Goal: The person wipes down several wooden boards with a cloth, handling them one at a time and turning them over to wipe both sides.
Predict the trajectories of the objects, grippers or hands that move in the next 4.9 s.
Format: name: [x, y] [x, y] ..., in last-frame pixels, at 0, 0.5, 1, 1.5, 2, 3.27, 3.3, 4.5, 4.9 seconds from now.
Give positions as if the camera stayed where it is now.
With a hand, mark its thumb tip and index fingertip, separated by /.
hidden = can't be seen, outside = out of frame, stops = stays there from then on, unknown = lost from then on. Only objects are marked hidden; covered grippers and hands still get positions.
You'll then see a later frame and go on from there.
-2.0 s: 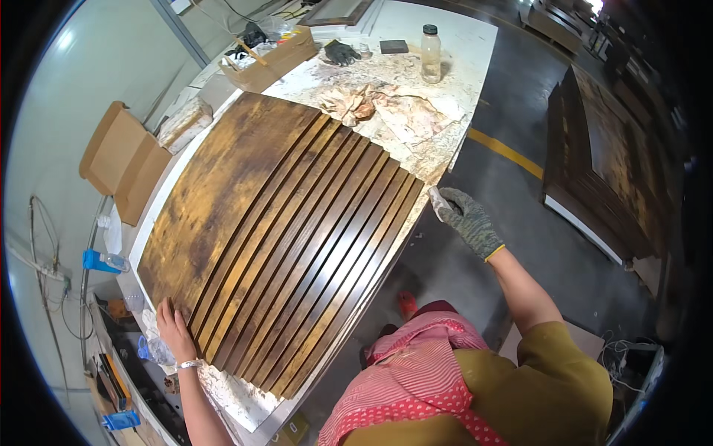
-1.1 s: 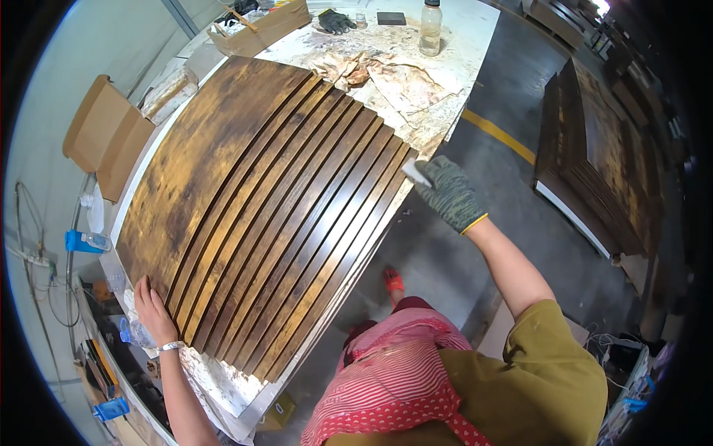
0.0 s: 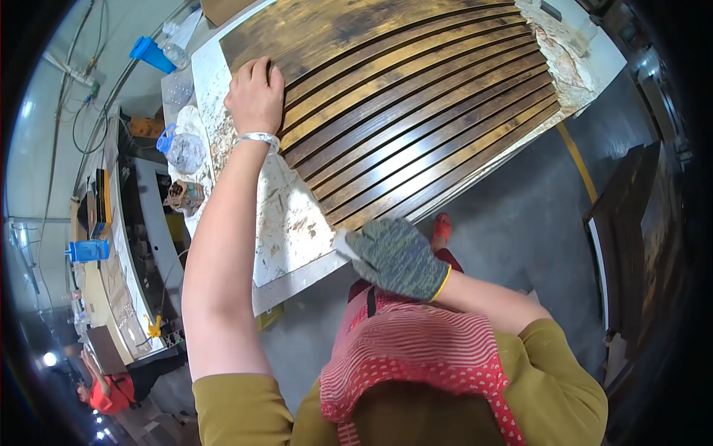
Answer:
small white sanding pad: [344, 243] [360, 225] [543, 116] [546, 105] [517, 119] [372, 185] [393, 173] [547, 77] [496, 102]
left hand: [275, 70]/[266, 60] [272, 74]/[265, 62] [252, 86]/[246, 73] [249, 87]/[244, 73] [256, 85]/[248, 71] [267, 78]/[260, 65] [264, 79]/[257, 66] [248, 91]/[244, 77] [263, 84]/[257, 67]
right hand: [361, 262]/[356, 238] [383, 242]/[373, 221] [550, 131]/[550, 112] [549, 118]/[552, 104] [520, 134]/[525, 116] [394, 206]/[382, 176] [412, 195]/[400, 164] [548, 91]/[551, 78] [498, 114]/[506, 95]

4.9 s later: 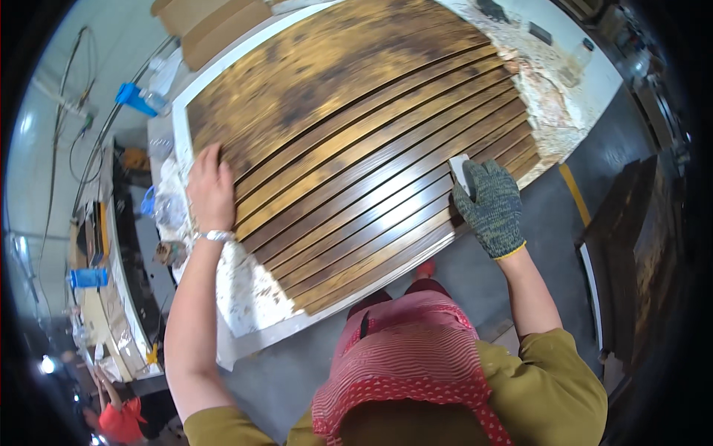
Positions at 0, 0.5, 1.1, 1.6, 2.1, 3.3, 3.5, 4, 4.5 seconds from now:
small white sanding pad: [460, 173] [271, 298] [273, 277] [371, 210] [533, 118] [331, 221] [253, 272] [248, 248] [429, 139]
left hand: [222, 164]/[217, 145] [236, 154]/[227, 137] [237, 155]/[226, 138] [230, 159]/[222, 141] [217, 170]/[214, 151] [223, 164]/[222, 145] [226, 164]/[226, 144] [231, 161]/[232, 139] [215, 174]/[217, 154]
right hand: [461, 187]/[472, 164] [283, 313]/[278, 291] [294, 292]/[289, 274] [389, 235]/[381, 204] [535, 132]/[540, 116] [342, 242]/[346, 215] [268, 289]/[265, 271] [275, 264]/[266, 244] [441, 163]/[441, 133]

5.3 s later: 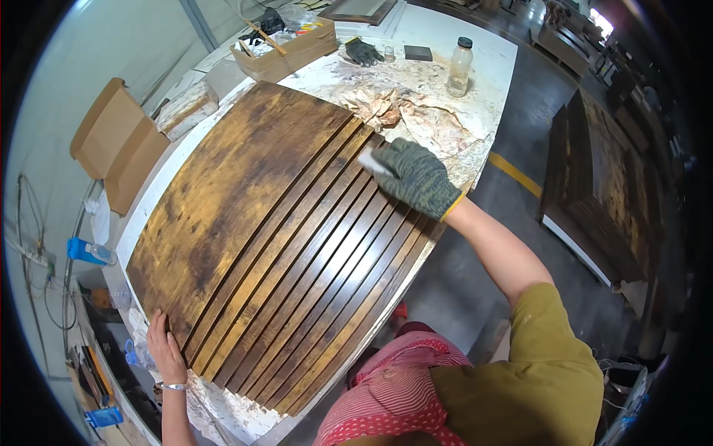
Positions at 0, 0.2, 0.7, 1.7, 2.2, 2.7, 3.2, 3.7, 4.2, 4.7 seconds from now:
small white sanding pad: [371, 162] [391, 137] [276, 289] [196, 374] [224, 327] [376, 135] [322, 176] [244, 274] [188, 388] [175, 358]
left hand: [168, 334]/[162, 317] [168, 331]/[162, 312] [175, 322]/[167, 299] [179, 316]/[170, 294] [172, 321]/[166, 299] [170, 329]/[165, 307] [169, 332]/[164, 311] [172, 326]/[167, 304] [173, 315]/[170, 295] [169, 315]/[163, 292]
right hand: [380, 174]/[379, 150] [391, 153]/[393, 133] [289, 304]/[285, 279] [219, 383]/[206, 370] [245, 333]/[240, 323] [387, 149]/[385, 126] [336, 190]/[333, 166] [259, 291]/[261, 273] [205, 396]/[196, 384] [194, 363]/[183, 350]

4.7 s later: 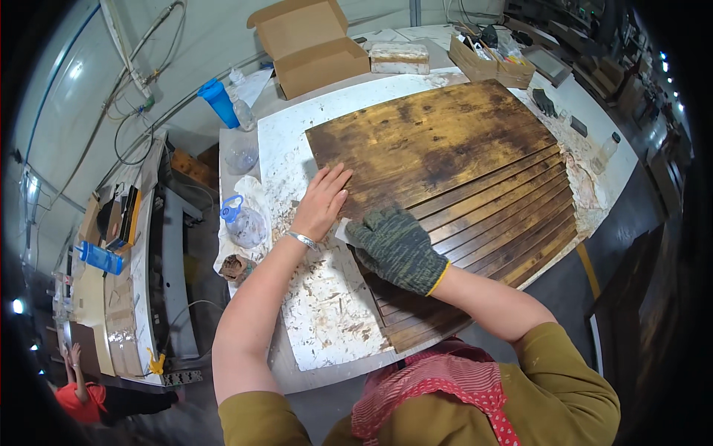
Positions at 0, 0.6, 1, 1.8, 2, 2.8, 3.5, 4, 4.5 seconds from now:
small white sanding pad: [344, 231] [341, 227] [456, 177] [491, 163] [555, 138] [568, 198] [559, 203] [538, 224] [468, 267]
left hand: [344, 193]/[348, 172] [342, 193]/[344, 172] [337, 197]/[339, 178] [339, 196]/[338, 174] [342, 194]/[340, 172] [334, 193]/[329, 172] unknown
right hand: [369, 245]/[368, 226] [363, 243]/[359, 227] [467, 195]/[470, 176] [502, 182]/[500, 168] [559, 144]/[562, 139] [569, 212]/[572, 194] [563, 216]/[565, 197] [540, 237]/[544, 219] [476, 286]/[480, 271]

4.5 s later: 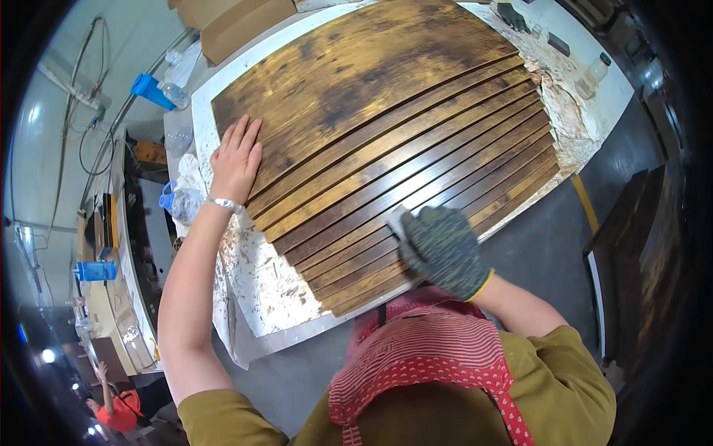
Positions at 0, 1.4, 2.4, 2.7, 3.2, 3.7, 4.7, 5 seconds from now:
small white sanding pad: [398, 221] [417, 210] [355, 269] [382, 244] [342, 263] [543, 143] [574, 109] [562, 141]
left hand: [257, 147]/[256, 123] [257, 145]/[256, 121] [256, 148]/[256, 123] [257, 150]/[254, 126] [252, 148]/[251, 124] [246, 152]/[245, 129] [244, 156]/[243, 134] [238, 156]/[240, 132]
right hand: [411, 245]/[414, 226] [428, 232]/[434, 201] [384, 275]/[373, 266] [402, 252]/[396, 240] [367, 271]/[360, 257] [551, 158]/[549, 140] [567, 117]/[570, 114] [571, 142]/[571, 133]

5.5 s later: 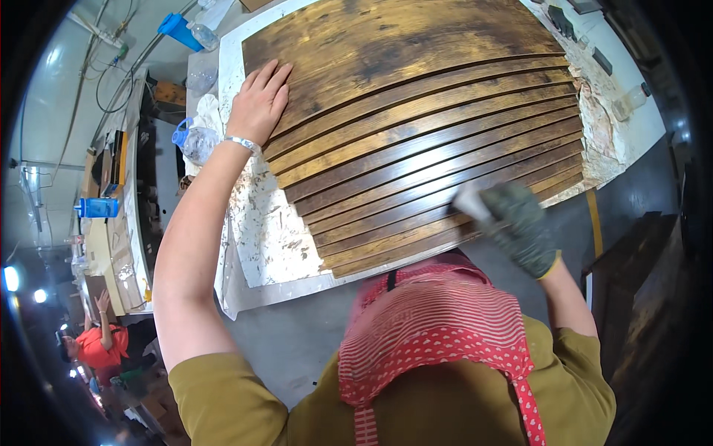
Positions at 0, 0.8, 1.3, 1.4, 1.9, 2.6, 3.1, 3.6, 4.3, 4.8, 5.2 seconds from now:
small white sanding pad: [469, 203] [347, 251] [330, 252] [327, 253] [523, 201] [550, 173] hidden hidden hidden hidden hidden
stained white cloth: [599, 123] [599, 123] [599, 123] [599, 123] [599, 123] [599, 123] [599, 123] [599, 123] [586, 103] [596, 115] [550, 69]
left hand: [285, 89]/[288, 65] [288, 84]/[291, 62] [287, 83]/[291, 61] [284, 85]/[288, 63] [288, 83]/[290, 62] [287, 85]/[289, 67] [310, 81]/[310, 65] [292, 86]/[299, 63] [271, 97]/[278, 74] [306, 80]/[310, 57] [291, 92]/[292, 69]
right hand: [484, 220]/[487, 191] [366, 262]/[369, 253] [331, 261]/[329, 255] [348, 257]/[346, 251] [527, 223]/[537, 204] [551, 186]/[553, 175] [256, 257]/[253, 248] [290, 273]/[280, 253] [594, 131]/[602, 126] [591, 139]/[595, 128] [559, 68]/[560, 50]

